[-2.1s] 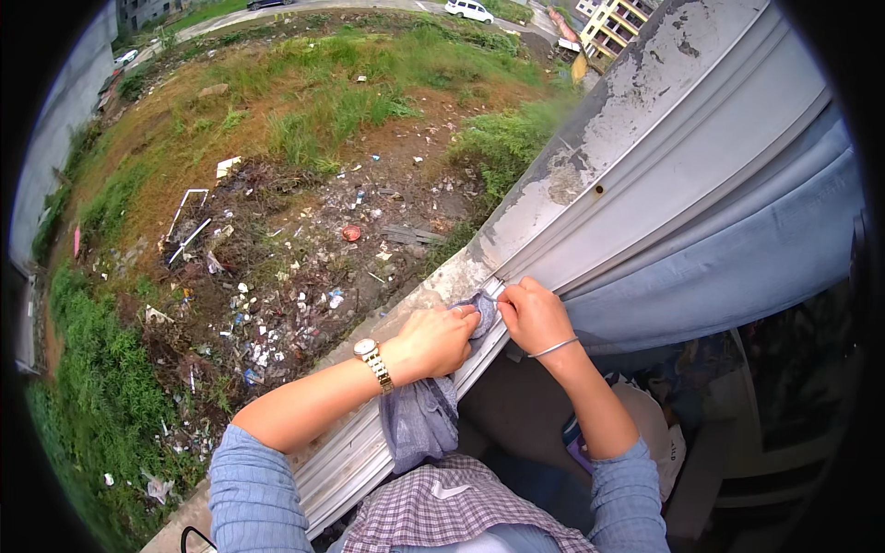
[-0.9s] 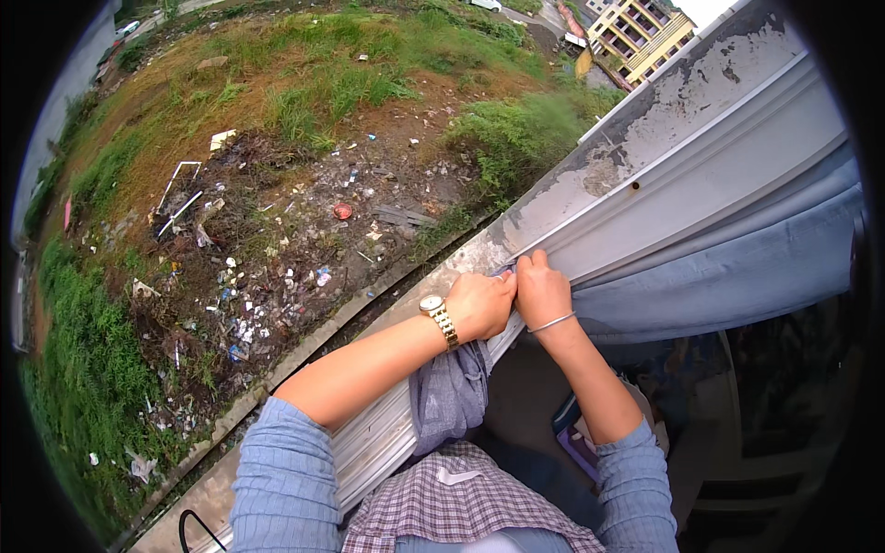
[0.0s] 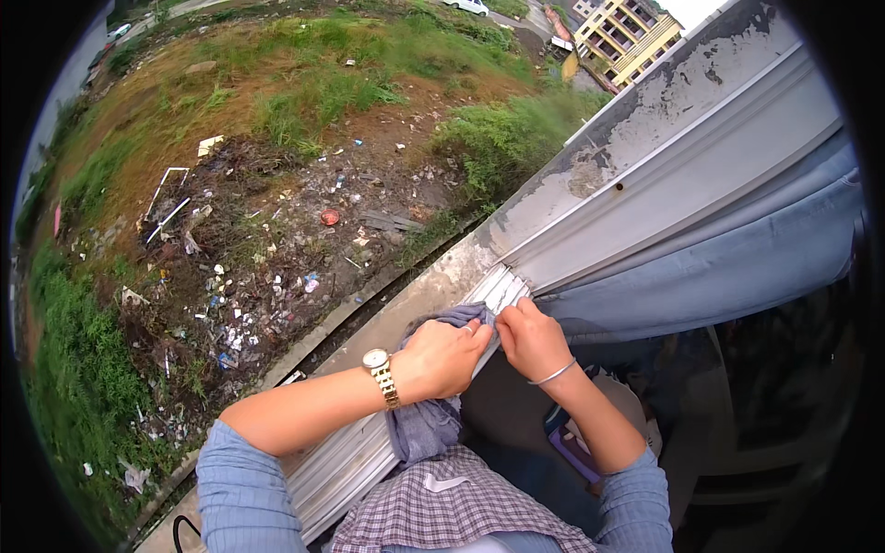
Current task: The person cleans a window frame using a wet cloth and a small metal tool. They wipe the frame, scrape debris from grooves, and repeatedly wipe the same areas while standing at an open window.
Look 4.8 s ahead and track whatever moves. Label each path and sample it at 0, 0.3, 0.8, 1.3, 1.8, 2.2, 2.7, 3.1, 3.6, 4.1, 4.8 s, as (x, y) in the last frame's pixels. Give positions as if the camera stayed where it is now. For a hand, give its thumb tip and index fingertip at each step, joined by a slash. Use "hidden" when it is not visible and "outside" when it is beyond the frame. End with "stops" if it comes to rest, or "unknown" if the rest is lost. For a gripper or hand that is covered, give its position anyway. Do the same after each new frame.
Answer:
gray-blue cleaning cloth: (426, 418) (434, 405) (432, 403) (424, 410) (425, 412) (434, 400) (442, 390) (436, 398) (436, 409) (448, 393) (424, 416)
small thin metal tool: (495, 317) (524, 288) (513, 308) (521, 316) (522, 305) (521, 306) (519, 308) (518, 309) (495, 337) (533, 284) (513, 311)
left hand: (473, 346)/(482, 320) (487, 332)/(495, 313) (476, 343)/(491, 319) (479, 354)/(504, 332) (472, 338)/(488, 312) (465, 343)/(478, 332) (475, 329)/(493, 319) (473, 334)/(494, 318) (452, 354)/(472, 338) (493, 322)/(511, 307) (458, 351)/(476, 327)
right hand: (503, 316)/(509, 317) (529, 295)/(532, 295) (517, 315)/(520, 311) (530, 324)/(533, 321) (524, 320)/(528, 320) (505, 334)/(509, 332) (514, 321)/(518, 320) (521, 317)/(524, 319) (503, 339)/(506, 339) (542, 299)/(542, 296) (520, 314)/(523, 313)

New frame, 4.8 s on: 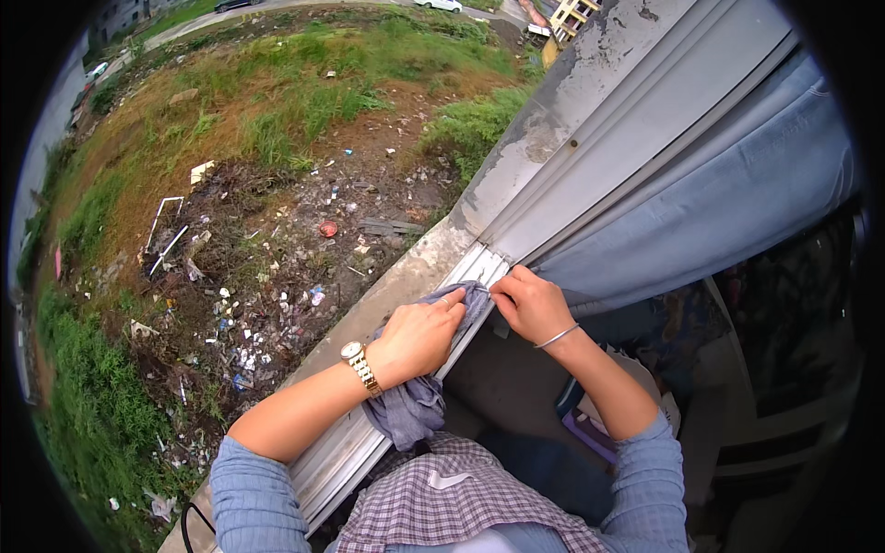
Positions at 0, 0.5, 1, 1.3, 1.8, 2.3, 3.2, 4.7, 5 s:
gray-blue cleaning cloth: (411, 404) (418, 384) (420, 383) (421, 382) (420, 367) (425, 361) (372, 433) (415, 396) (405, 396)
small thin metal tool: (488, 290) (493, 267) (493, 278) (494, 281) (526, 327) (536, 352) (516, 339) (488, 341) (478, 353)
left hand: (438, 335)/(454, 311) (454, 308)/(469, 286) (449, 310)/(465, 289) (460, 313)/(471, 289) (464, 293)/(470, 276) (468, 295)/(469, 277) (398, 354)/(422, 328) (424, 314)/(435, 295) (423, 300)/(429, 284)
right hand: (496, 293)/(499, 292) (498, 272)/(502, 272) (501, 270)/(504, 272) (507, 287)/(509, 284) (532, 335)/(535, 329) (537, 360)/(541, 354) (519, 343)/(522, 337) (494, 347)/(497, 340) (485, 358)/(488, 351)

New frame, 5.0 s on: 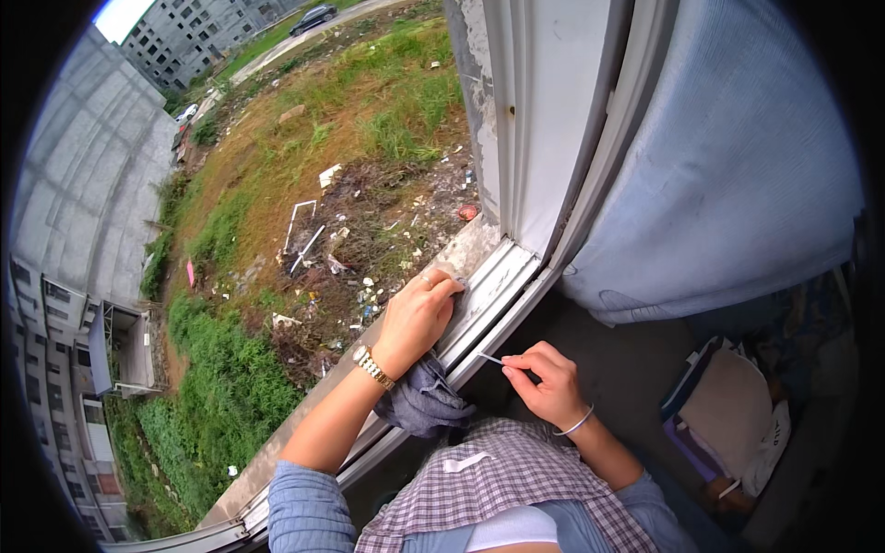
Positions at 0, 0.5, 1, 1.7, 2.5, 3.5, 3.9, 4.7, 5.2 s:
gray-blue cleaning cloth: (422, 395) (427, 388) (448, 366) (431, 387) (438, 382) (442, 376) (390, 435) (341, 443) (334, 497)
small thin metal tool: (499, 362) (498, 366) (527, 366) (521, 366) (478, 283) (489, 264) (373, 383) (399, 339) (311, 452)
left hand: (451, 304)/(457, 288) (467, 290)/(472, 280) (465, 293)/(463, 290) (419, 339)/(421, 335) (469, 294)/(470, 280) (473, 287)/(477, 278) (353, 414)/(358, 409) (393, 374)/(388, 368) (308, 470)/(305, 465)
right hand: (508, 368)/(510, 362) (507, 372)/(509, 366) (533, 373)/(535, 367) (528, 373)/(531, 366) (496, 282)/(495, 282) (497, 258)/(500, 257) (380, 381)/(382, 378) (405, 350)/(404, 345) (314, 449)/(314, 444)

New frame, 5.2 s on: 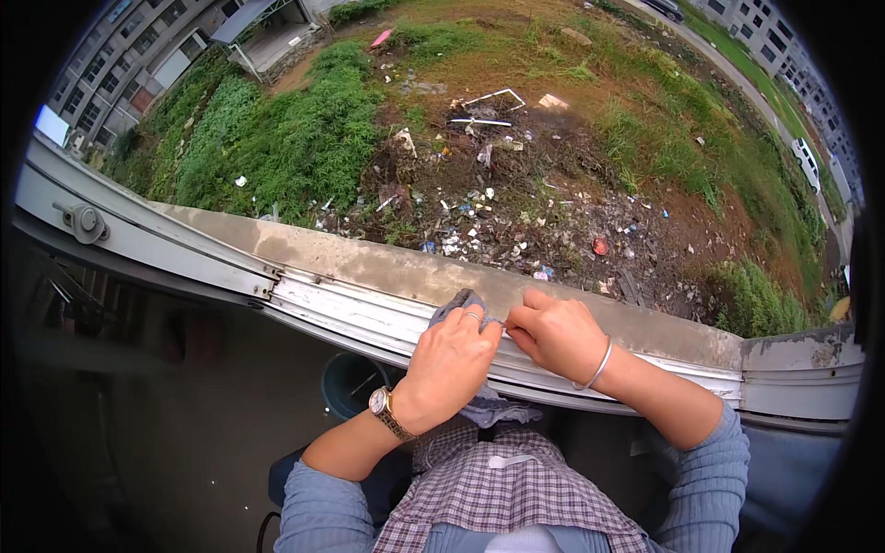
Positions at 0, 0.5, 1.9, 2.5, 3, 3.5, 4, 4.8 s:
gray-blue cleaning cloth: (477, 394) (337, 343) (412, 334) (397, 350) (361, 333) (328, 332) (430, 345) (330, 348)
small thin metal tool: (503, 329) hidden hidden hidden hidden hidden (488, 317) (386, 257)
left hand: (479, 341)/(484, 334) (327, 280)/(324, 276) (422, 345)/(417, 315) (398, 344)/(387, 311) (356, 317)/(350, 299) (299, 283)/(287, 269) (457, 356)/(474, 342) (317, 338)/(301, 321)
right hand: (512, 332)/(517, 328) (341, 276)/(342, 273) (442, 328)/(440, 315) (418, 321)/(413, 306) (381, 304)/(376, 293) (307, 268)/(304, 259) (497, 318)/(498, 314) (392, 261)/(395, 255)

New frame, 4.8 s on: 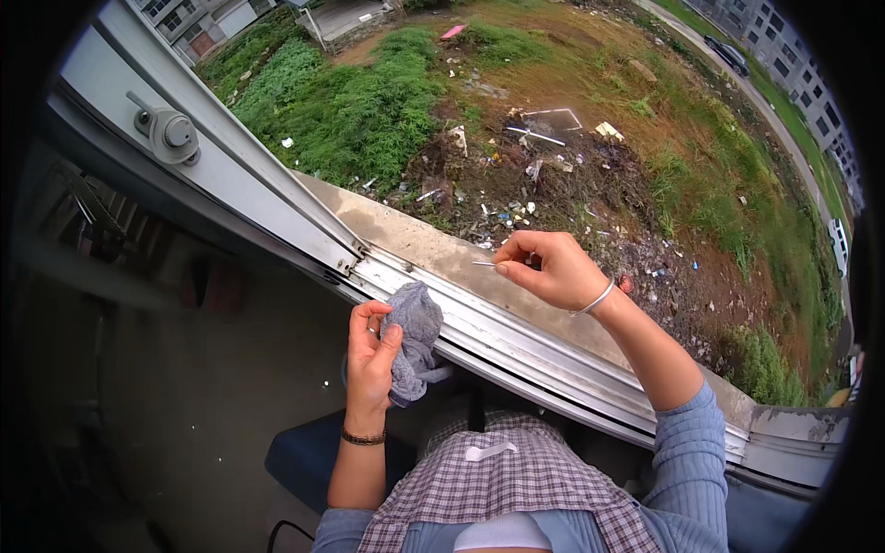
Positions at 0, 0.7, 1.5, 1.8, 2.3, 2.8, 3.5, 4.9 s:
gray-blue cleaning cloth: (412, 341) (495, 395) (520, 360) (521, 361) (490, 350) (473, 343) (546, 350) (488, 329)
small thin metal tool: (495, 264) (531, 379) hidden hidden hidden (477, 297) (567, 344) (494, 313)
left hand: (401, 329)/(385, 307) (489, 389)/(501, 382) (503, 346)/(509, 335) (504, 344)/(512, 333) (473, 322)/(478, 315) (457, 319)/(462, 309) (525, 374)/(542, 358) (476, 349)/(493, 334)
right hand: (502, 269)/(502, 264) (527, 375)/(519, 388) (543, 349)/(543, 340) (547, 354)/(539, 335) (517, 337)/(513, 324) (489, 326)/(492, 317) (583, 354)/(579, 346) (506, 315)/(507, 314)

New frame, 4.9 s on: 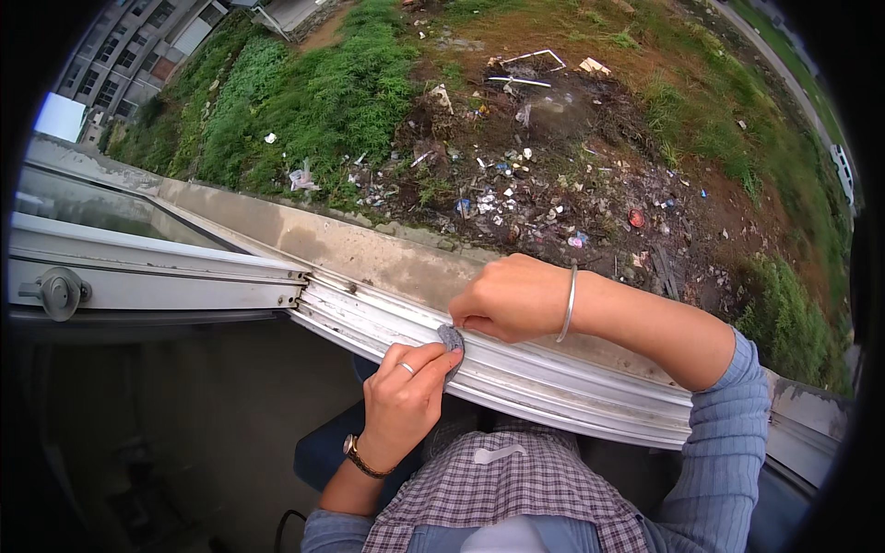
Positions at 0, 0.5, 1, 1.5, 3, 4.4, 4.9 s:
gray-blue cleaning cloth: (451, 344) (633, 400) (595, 411) (569, 406) (638, 497) (657, 455) (657, 458)
small thin metal tool: (456, 325) (646, 391) hidden hidden (649, 483) (748, 440) (748, 442)
left hand: (441, 367)/(455, 352) (606, 430)/(632, 415) (573, 417)/(594, 404) (550, 405)/(571, 390) (617, 517)/(642, 508) (652, 470)/(652, 459) (649, 473)/(652, 464)
right hand: (470, 326)/(472, 323) (671, 402)/(666, 393) (624, 405)/(623, 395) (586, 389)/(575, 369) (628, 502)/(637, 474) (748, 450)/(747, 453) (749, 452)/(749, 450)

